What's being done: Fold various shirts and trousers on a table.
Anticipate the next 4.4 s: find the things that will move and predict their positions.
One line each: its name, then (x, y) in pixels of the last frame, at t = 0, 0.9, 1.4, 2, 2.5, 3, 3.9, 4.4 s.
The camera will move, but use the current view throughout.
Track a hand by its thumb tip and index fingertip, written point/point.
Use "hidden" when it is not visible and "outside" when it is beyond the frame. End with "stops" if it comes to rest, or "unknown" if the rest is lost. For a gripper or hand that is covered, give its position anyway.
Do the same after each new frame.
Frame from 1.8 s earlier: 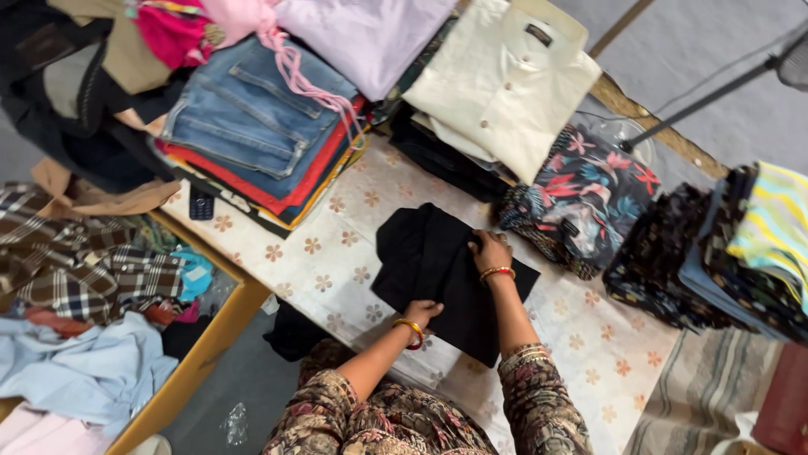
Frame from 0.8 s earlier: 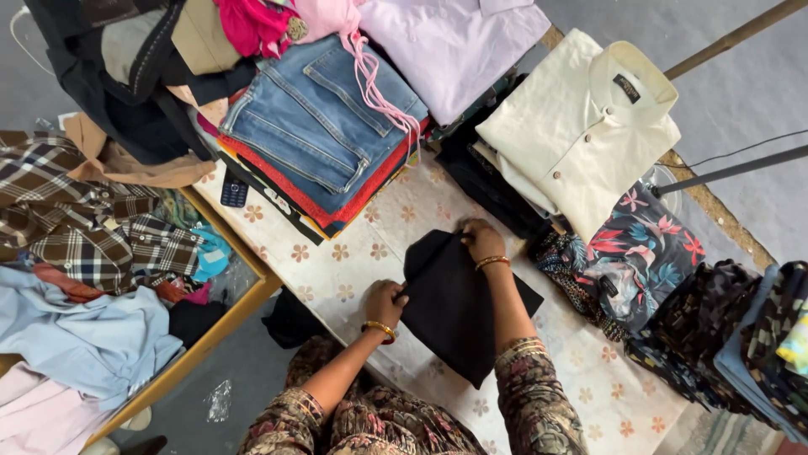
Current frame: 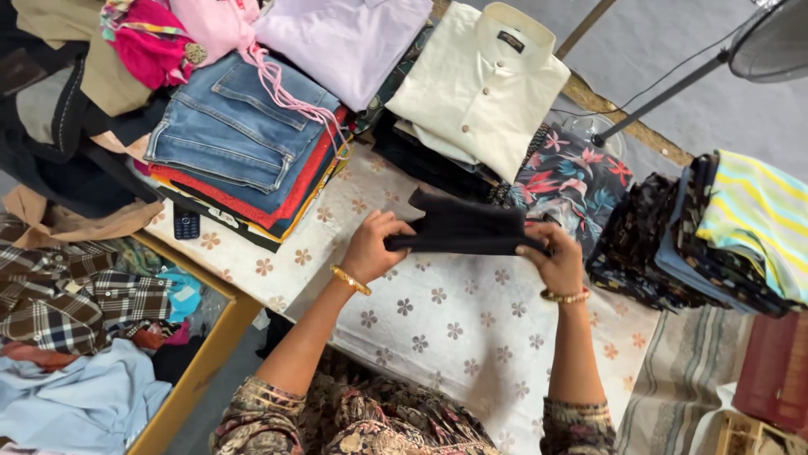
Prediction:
black polo shirt: (465, 230) (428, 275) (427, 277) (434, 281) (436, 293) (437, 296) (433, 288) (434, 287)
left hand: (408, 250)/(408, 236) (379, 298)/(368, 285) (377, 309)/(375, 303) (384, 224)/(389, 238) (392, 225)/(394, 232) (395, 235)/(393, 237) (382, 315)/(372, 303) (392, 302)/(374, 291)
right hand: (518, 249)/(529, 234) (468, 310)/(473, 319) (467, 318)/(469, 327) (490, 248)/(482, 252) (498, 252)/(493, 247) (489, 254)/(492, 258) (473, 324)/(475, 323) (465, 321)/(472, 312)

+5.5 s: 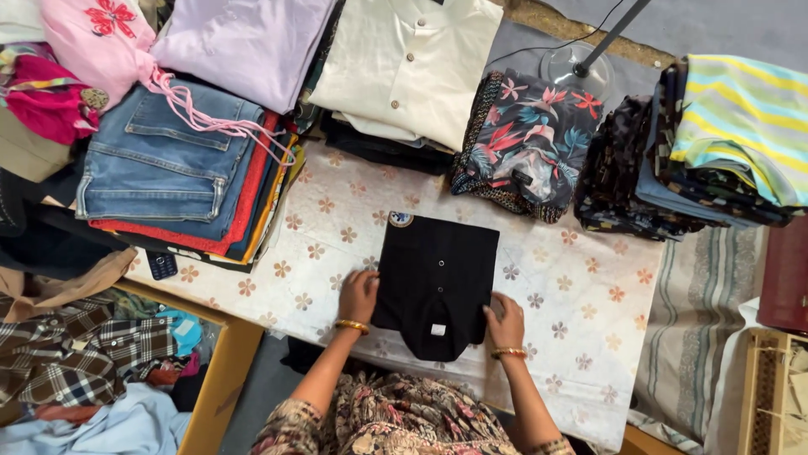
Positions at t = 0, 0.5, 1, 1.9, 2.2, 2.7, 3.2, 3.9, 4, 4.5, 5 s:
black polo shirt: (436, 283) (433, 288) (433, 288) (433, 288) (433, 288) (435, 290) (435, 291) (425, 298) (425, 307) (445, 308) (547, 138)
left hand: (376, 280)/(375, 275) (424, 264)/(423, 234) (430, 264)/(429, 235) (395, 327)/(401, 302) (381, 331)/(386, 318) (398, 287)/(386, 276) (395, 285)/(393, 280) (389, 295)/(391, 278) (390, 298)/(393, 281) (408, 285)/(416, 262) (497, 141)/(490, 112)
right hand: (486, 308)/(493, 292) (451, 262)/(468, 237) (442, 259)/(458, 233) (463, 332)/(467, 308) (476, 347)/(479, 329) (463, 309)/(469, 301) (477, 295)/(457, 304) (462, 324)/(460, 314) (466, 331)/(464, 322) (491, 332)/(489, 314) (571, 187)/(580, 168)

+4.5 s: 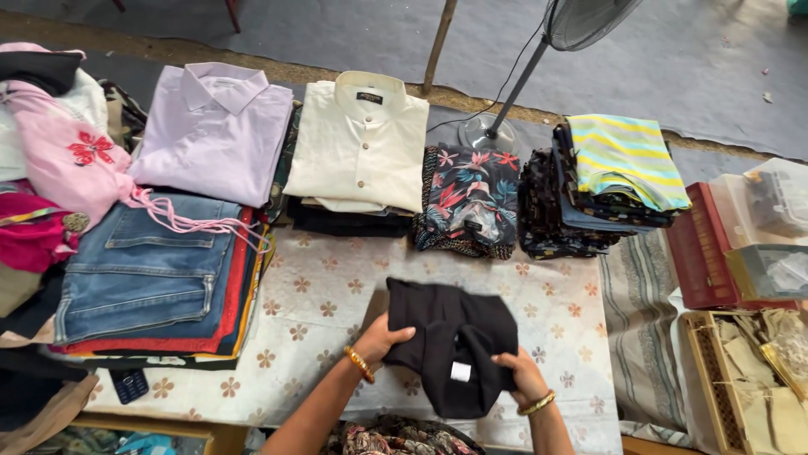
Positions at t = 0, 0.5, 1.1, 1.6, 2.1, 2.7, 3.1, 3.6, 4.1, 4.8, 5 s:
black polo shirt: (452, 344) (502, 176) (475, 192) stops
light blue polo shirt: outside outside outside outside outside outside outside outside outside (392, 279) (466, 294)
left hand: (413, 330)/(413, 308) (459, 188)/(447, 165) (425, 214)/(413, 194) (439, 265)/(432, 239) (297, 383)/(291, 365) outside outside outside outside (326, 449)/(352, 360) (273, 341)/(304, 309)
right hand: (496, 357)/(489, 342) (528, 214)/(529, 198) (505, 230)/(514, 217) (518, 248)/(529, 238) (439, 344)/(447, 320) (427, 366)/(435, 339) (429, 370)/(433, 347) (427, 374)/(428, 357) (428, 367)/(428, 360) (464, 313)/(466, 297) (622, 301)/(624, 302)

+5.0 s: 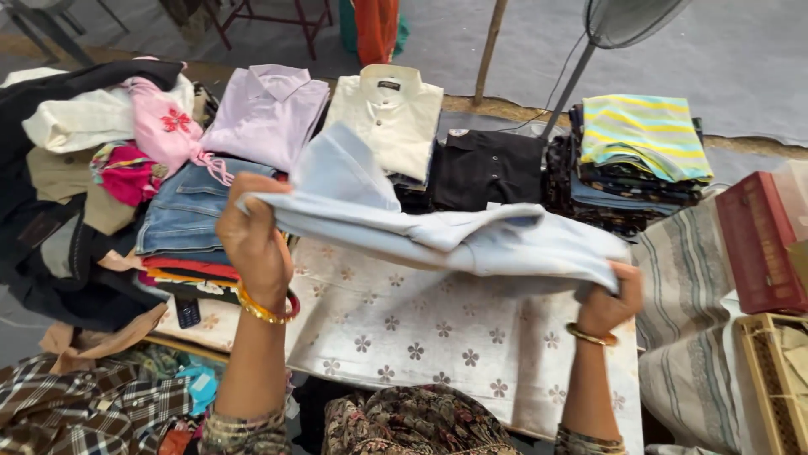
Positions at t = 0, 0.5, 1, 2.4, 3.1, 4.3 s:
light blue polo shirt: (429, 227) (436, 308) (446, 311) (415, 293) (415, 275) (427, 290)
left hand: (244, 195)/(275, 191) (329, 288)/(326, 274) (362, 286)/(369, 261) (338, 294)/(339, 278) (330, 275)/(326, 253) (333, 318)/(320, 297)
right hand: (602, 265)/(604, 266) (483, 336)/(485, 321) (470, 365)/(487, 332) (458, 347)/(457, 332) (570, 300)/(569, 304) (539, 361)/(537, 359)

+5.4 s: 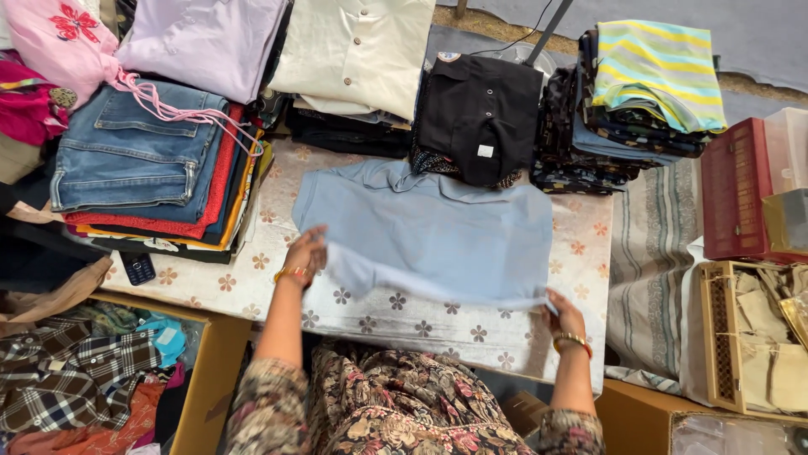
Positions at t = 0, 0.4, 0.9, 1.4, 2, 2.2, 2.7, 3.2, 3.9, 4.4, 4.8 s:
light blue polo shirt: (427, 235) (423, 229) (429, 237) (421, 253) (414, 258) (414, 258) (414, 258) (419, 262) (417, 272) stops
left hand: (329, 239)/(330, 227) (312, 246)/(295, 234) (325, 251)/(306, 246) (305, 282)/(289, 289) (395, 310)/(393, 280) (338, 295)/(326, 267) (357, 284)/(343, 257) (377, 227)/(365, 192) (345, 253)/(336, 252) (348, 242)/(352, 224) (353, 261)/(337, 236)
right hand: (554, 293)/(548, 287) (540, 290)/(559, 288) (533, 286)/(544, 286) (541, 311)/(550, 313) (431, 319)/(435, 288) (487, 301)/(498, 273) (463, 299)/(471, 271) (506, 235)/(503, 212) (533, 276)/(528, 253) (547, 252)/(546, 249) (541, 285)/(539, 278)

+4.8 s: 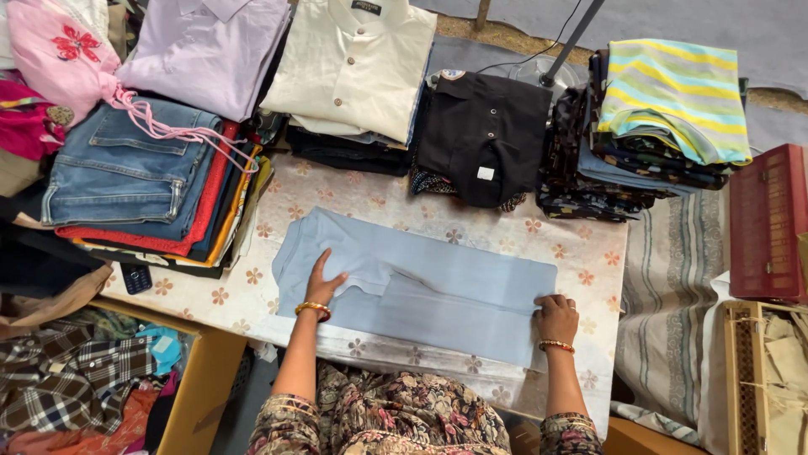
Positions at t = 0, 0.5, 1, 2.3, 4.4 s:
left hand: (346, 276)/(332, 250) (344, 283)/(342, 264) (325, 238)/(319, 214) (338, 254)/(323, 232) unknown
right hand: (540, 310)/(537, 303) (546, 315)/(540, 302) (525, 278)/(538, 256) (507, 284)/(522, 265) (523, 304)/(540, 288)

